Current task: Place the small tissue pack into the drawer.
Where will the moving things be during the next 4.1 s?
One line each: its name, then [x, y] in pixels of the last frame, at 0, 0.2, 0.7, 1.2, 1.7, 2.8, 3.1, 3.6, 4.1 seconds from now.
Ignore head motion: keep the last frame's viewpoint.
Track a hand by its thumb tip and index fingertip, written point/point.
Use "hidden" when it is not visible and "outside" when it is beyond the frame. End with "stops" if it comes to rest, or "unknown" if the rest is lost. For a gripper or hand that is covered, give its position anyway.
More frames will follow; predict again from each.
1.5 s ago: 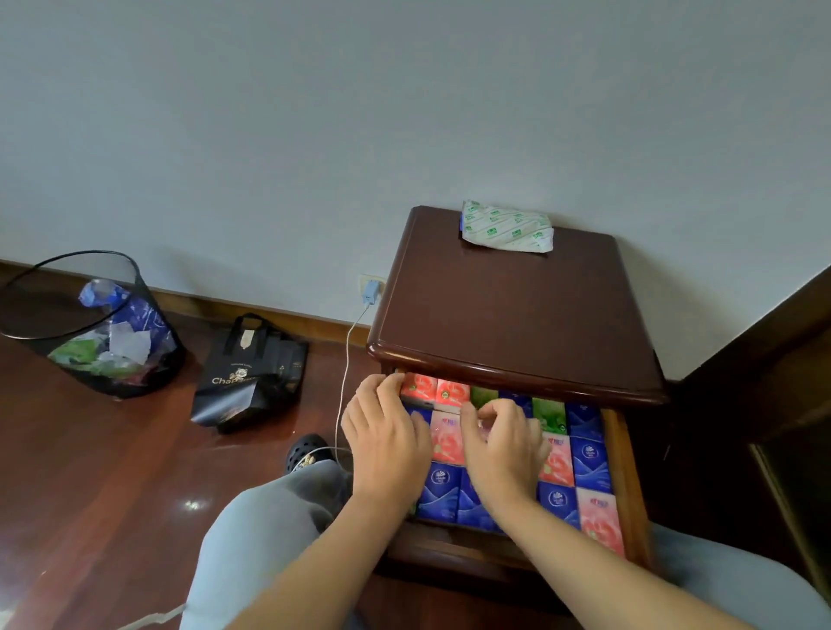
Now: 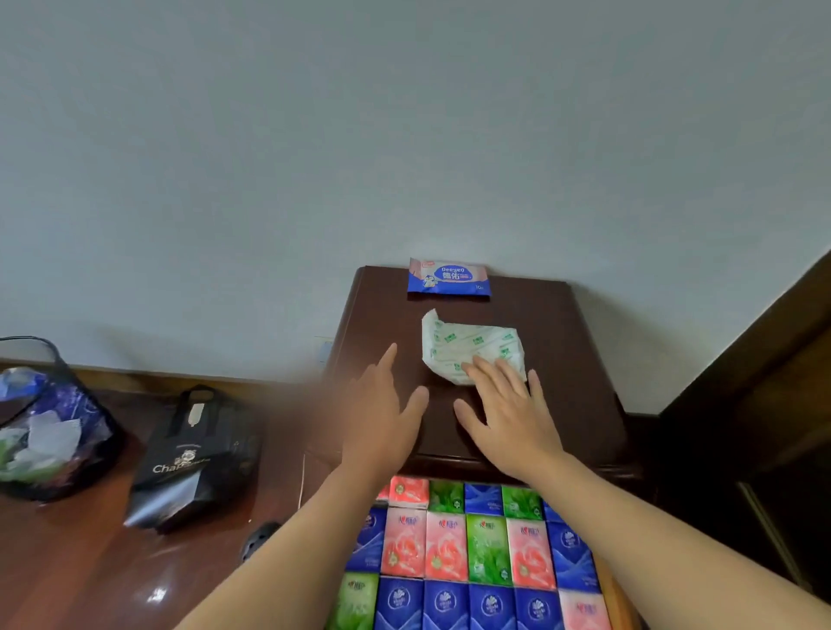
white tissue pack with green print: [471, 349] [481, 421] [517, 592] [504, 526] [501, 516] [494, 490] stops
blue and pink wet wipes pack: [449, 278] [449, 278] [449, 278] [449, 278] [449, 278] [449, 278] [449, 278] [440, 277] [451, 354]
left hand: [420, 387]/[393, 346] [438, 421]/[426, 384] [450, 571]/[448, 533] [463, 557]/[432, 502] [453, 560]/[449, 517] [449, 430]/[454, 426] [422, 403]/[394, 367] [423, 388]/[401, 362] [407, 379]/[394, 344]
right hand: [461, 401]/[468, 363] [475, 490]/[473, 431] [547, 569]/[583, 537] [547, 531]/[570, 505] [540, 557]/[548, 524] [516, 468]/[517, 456] [469, 384]/[483, 346] [431, 302]/[449, 273] [442, 389]/[457, 348]

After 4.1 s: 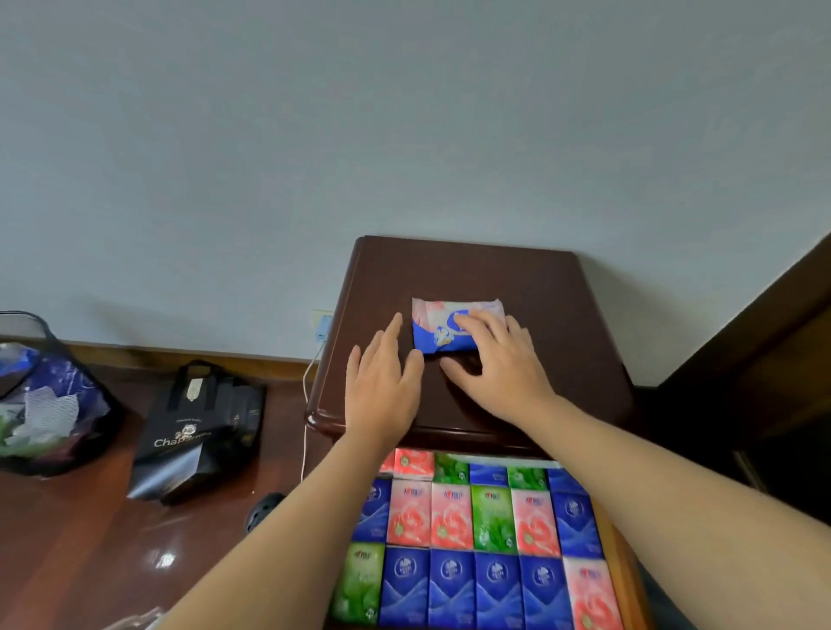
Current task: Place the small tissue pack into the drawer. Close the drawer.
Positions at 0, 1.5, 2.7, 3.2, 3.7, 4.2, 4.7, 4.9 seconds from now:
blue and pink wet wipes pack: [456, 325] [541, 595] [541, 595] hidden hidden hidden hidden hidden
wooden drawer full of pocket tissue packs: [474, 539] [469, 552] [473, 485] [473, 448] [473, 441] hidden hidden hidden
wooden drawer with tissue box and purple packs: hidden hidden [484, 608] [484, 608] [484, 608] [484, 608] [467, 582] [468, 578]
left hand: [411, 350]/[397, 315] outside [433, 609]/[444, 567] [432, 575]/[435, 484] [443, 533]/[438, 453] outside/[441, 561] outside outside
right hand: [447, 361]/[461, 320] outside outside/[556, 583] [528, 555]/[537, 484] [522, 521]/[529, 454] outside/[508, 593] outside outside

